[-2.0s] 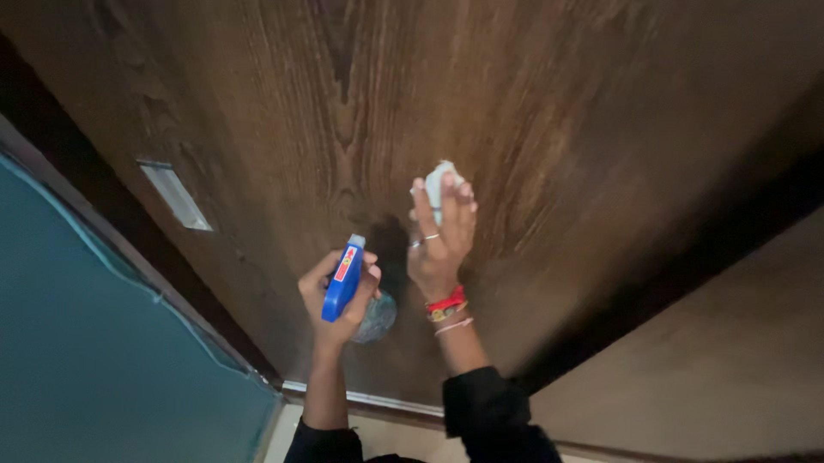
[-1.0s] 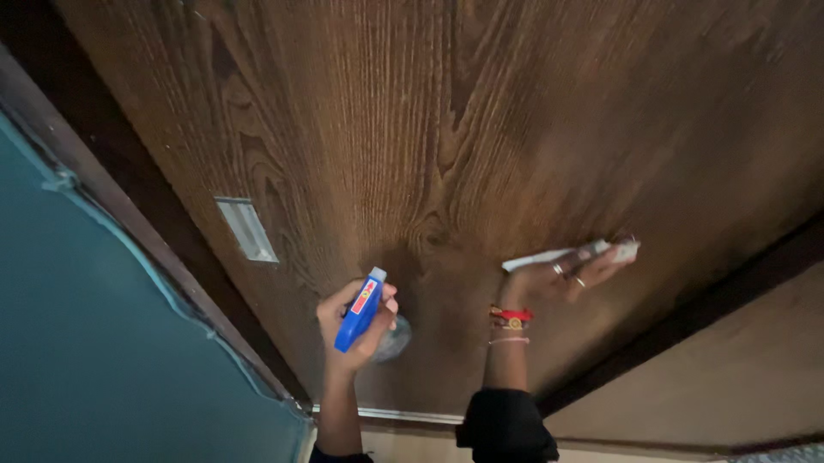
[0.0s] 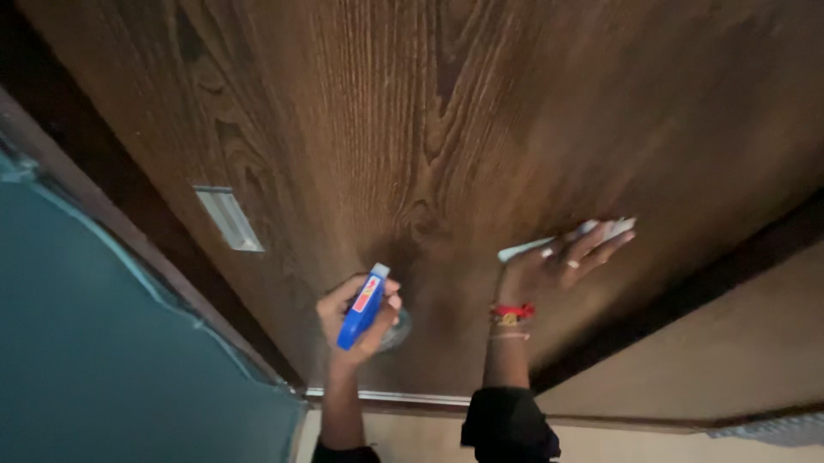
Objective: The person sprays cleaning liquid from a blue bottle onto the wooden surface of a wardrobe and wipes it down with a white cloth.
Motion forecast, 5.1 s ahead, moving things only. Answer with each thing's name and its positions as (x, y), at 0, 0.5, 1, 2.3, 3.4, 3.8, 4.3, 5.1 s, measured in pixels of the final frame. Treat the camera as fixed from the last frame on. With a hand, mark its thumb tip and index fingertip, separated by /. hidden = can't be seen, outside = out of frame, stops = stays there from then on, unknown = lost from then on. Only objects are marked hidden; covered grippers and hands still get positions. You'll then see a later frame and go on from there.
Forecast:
clear spray bottle with blue trigger head: (366, 311) (389, 320) (461, 301) (344, 296) (370, 303) (407, 297) (413, 296) (302, 291)
white cloth: (577, 237) (624, 191) (595, 192) (496, 188) (518, 210) (536, 209) (544, 244) (478, 182)
left hand: (394, 298)/(391, 286) (416, 307)/(414, 290) (485, 288)/(484, 272) (377, 284)/(373, 266) (402, 291)/(400, 280) (435, 283)/(433, 270) (440, 284)/(438, 267) (337, 273)/(333, 260)
right hand: (566, 240)/(609, 222) (618, 190)/(659, 167) (591, 210)/(591, 185) (495, 186)/(532, 163) (514, 216)/(531, 193) (536, 225)/(547, 198) (536, 256)/(546, 229) (474, 195)/(481, 162)

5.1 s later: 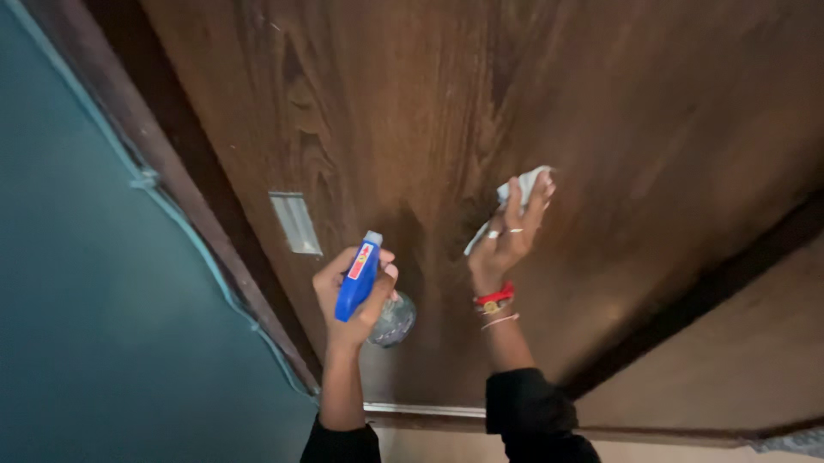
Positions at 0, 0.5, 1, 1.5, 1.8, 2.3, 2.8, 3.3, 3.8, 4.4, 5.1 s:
clear spray bottle with blue trigger head: (360, 284) (373, 293) (463, 284) (520, 284) (531, 288) (512, 278) (411, 279) (364, 281) (360, 296) (471, 295) (425, 311)
white cloth: (512, 197) (492, 204) (632, 217) (575, 187) (691, 150) (763, 126) (512, 145) (551, 199) (468, 174) (584, 233) (589, 216)
left hand: (390, 271)/(387, 258) (401, 287)/(403, 271) (489, 267)/(486, 258) (548, 266)/(544, 256) (555, 271)/(553, 261) (539, 262)/(539, 252) (440, 259)/(438, 250) (393, 265)/(390, 255) (387, 280)/(385, 269) (499, 284)/(490, 288) (450, 296)/(445, 291)
right hand: (509, 209)/(515, 178) (488, 212)/(489, 191) (628, 220)/(663, 197) (556, 198)/(559, 193) (676, 166)/(678, 144) (752, 133)/(790, 99) (505, 165)/(493, 148) (554, 197)/(574, 172) (463, 194)/(458, 165) (586, 236)/(587, 217) (584, 220)/(626, 205)

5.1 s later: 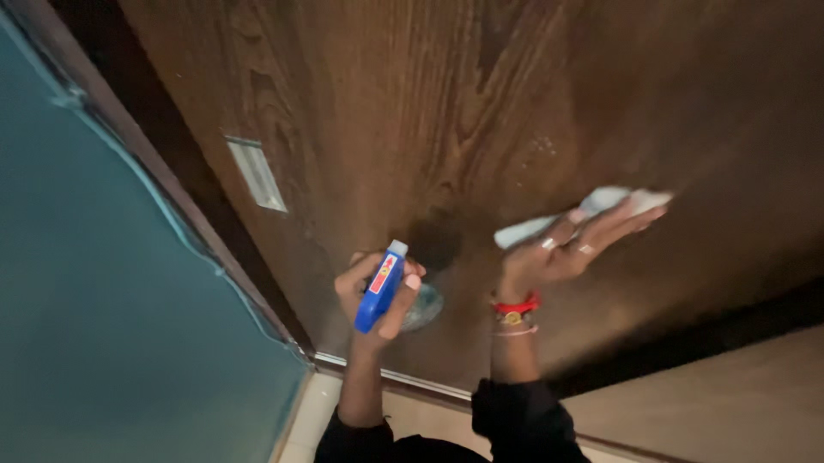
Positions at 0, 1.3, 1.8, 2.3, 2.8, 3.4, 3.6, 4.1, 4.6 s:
clear spray bottle with blue trigger head: (384, 291) (334, 275) (426, 271) (472, 282) (393, 297) (246, 268) (235, 263) (221, 258) (254, 273)
white cloth: (590, 208) (448, 88) (733, 183) (574, 231) (499, 227) (332, 78) (298, 171) outside (455, 85)
left hand: (414, 277)/(411, 270) (363, 259)/(364, 252) (453, 256)/(453, 249) (493, 269)/(497, 260) (417, 284)/(417, 270) (272, 254)/(278, 249) (259, 252)/(269, 246) (247, 247)/(256, 239) (279, 261)/(289, 256)
right hand: (583, 212)/(637, 202) (425, 124)/(438, 94) (737, 188)/(783, 162) (554, 232)/(601, 214) (483, 230)/(522, 211) (310, 124)/(320, 85) (297, 190)/(286, 168) (277, 31)/outside (459, 103)/(462, 61)

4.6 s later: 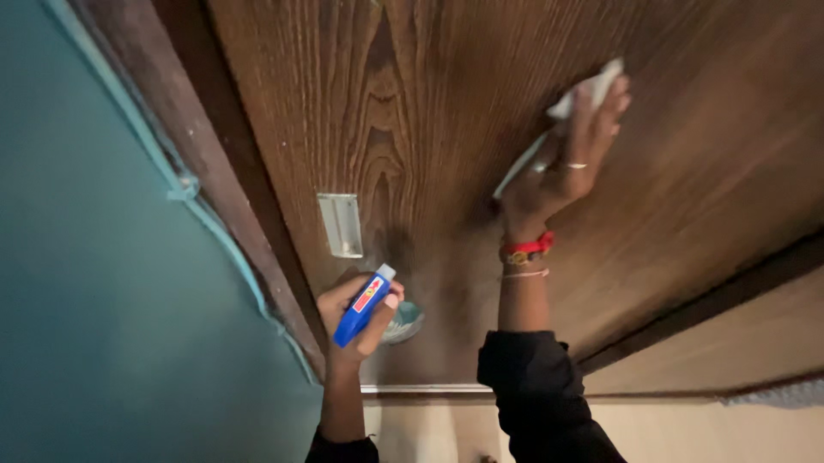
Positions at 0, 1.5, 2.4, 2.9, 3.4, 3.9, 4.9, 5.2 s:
clear spray bottle with blue trigger head: (367, 310) (588, 270) (503, 292) (385, 308) (305, 309) (296, 312) (450, 281) (506, 282)
white cloth: (564, 112) (750, 231) (648, 198) (614, 79) (415, 155) (300, 125) (581, 180) (691, 212)
left hand: (391, 294)/(396, 288) (606, 256)/(607, 250) (522, 280)/(523, 270) (411, 285)/(405, 276) (332, 285)/(329, 273) (326, 294)/(325, 279) (481, 275)/(478, 266) (535, 277)/(532, 270)
right hand: (563, 127)/(577, 91) (752, 234)/(775, 218) (608, 209)/(646, 195) (571, 133)/(588, 88) (420, 203)/(394, 170) (317, 180)/(286, 153) (574, 187)/(587, 184) (698, 207)/(712, 204)

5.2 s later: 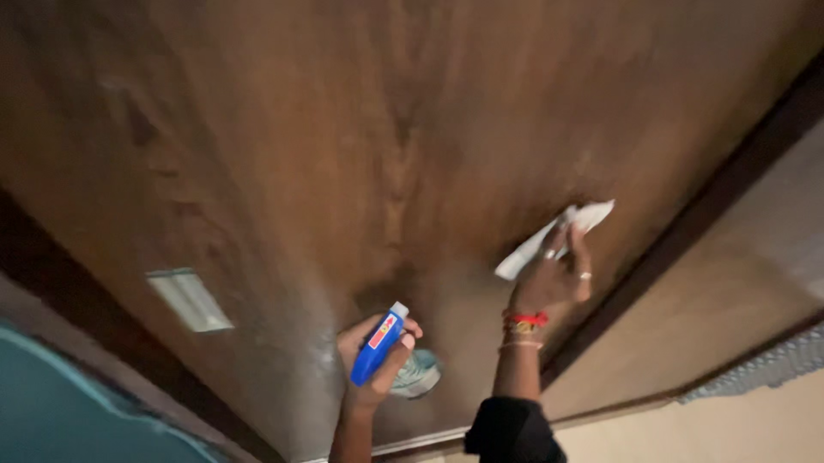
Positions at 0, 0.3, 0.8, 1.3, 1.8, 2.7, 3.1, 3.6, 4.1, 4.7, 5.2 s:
clear spray bottle with blue trigger head: (382, 349) (453, 330) (491, 328) (481, 326) (356, 359) (123, 425) (147, 437) (271, 412) (401, 375) (567, 348) (576, 348)
white cloth: (555, 233) (578, 224) (613, 232) (620, 214) (489, 222) (230, 167) (269, 229) (432, 234) (543, 214) (595, 269) (608, 252)
left hand: (410, 337)/(410, 328) (478, 322)/(480, 311) (510, 312)/(507, 300) (502, 311)/(497, 299) (383, 341)/(380, 327) (157, 398)/(159, 380) (179, 408)/(176, 389) (303, 389)/(305, 372) (425, 359)/(424, 353) (590, 337)/(589, 330) (596, 331)/(593, 325)
right hand: (560, 227)/(570, 222) (577, 229)/(587, 222) (601, 242)/(617, 226) (593, 222)/(634, 206) (473, 242)/(499, 211) (200, 222)/(213, 175) (259, 264)/(243, 236) (426, 244)/(454, 214) (530, 229)/(553, 204) (602, 267)/(622, 254) (602, 256)/(622, 238)

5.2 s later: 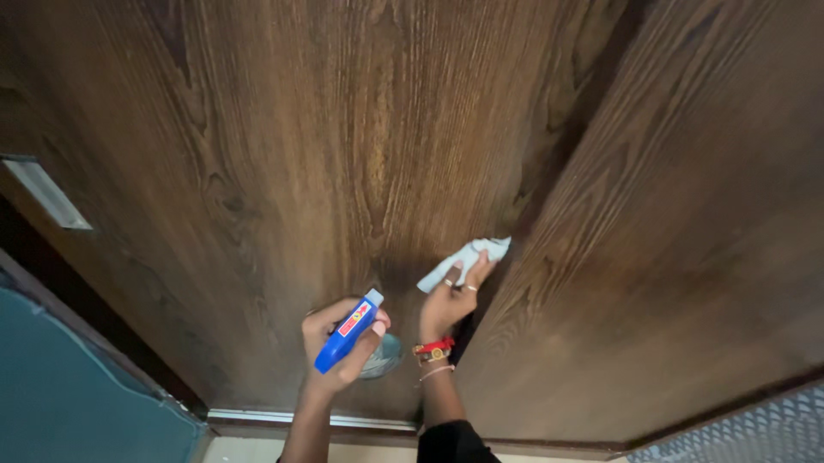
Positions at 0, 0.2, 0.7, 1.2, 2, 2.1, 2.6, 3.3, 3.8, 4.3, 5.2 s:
clear spray bottle with blue trigger head: (352, 336) (340, 339) (244, 322) (58, 335) outside outside (71, 329) (186, 270) (166, 187) (160, 183) (110, 219)
white cloth: (465, 260) (458, 271) (402, 246) (256, 216) outside outside (225, 247) (374, 218) (425, 116) (369, 145) (283, 60)
left hand: (379, 323)/(380, 317) (365, 328)/(368, 321) (271, 314)/(277, 308) (92, 322)/(102, 312) outside outside (100, 320)/(110, 306) (188, 217)/(198, 206) (207, 178)/(189, 155) (205, 180)/(177, 151) (147, 221)/(126, 201)
right hand: (457, 263)/(483, 249) (456, 273)/(483, 260) (384, 250)/(425, 238) (229, 229)/(264, 205) outside (17, 179)/outside (240, 284)/(206, 259) (371, 245)/(371, 208) (404, 151)/(442, 97) (332, 167)/(379, 134) (281, 115)/(277, 66)

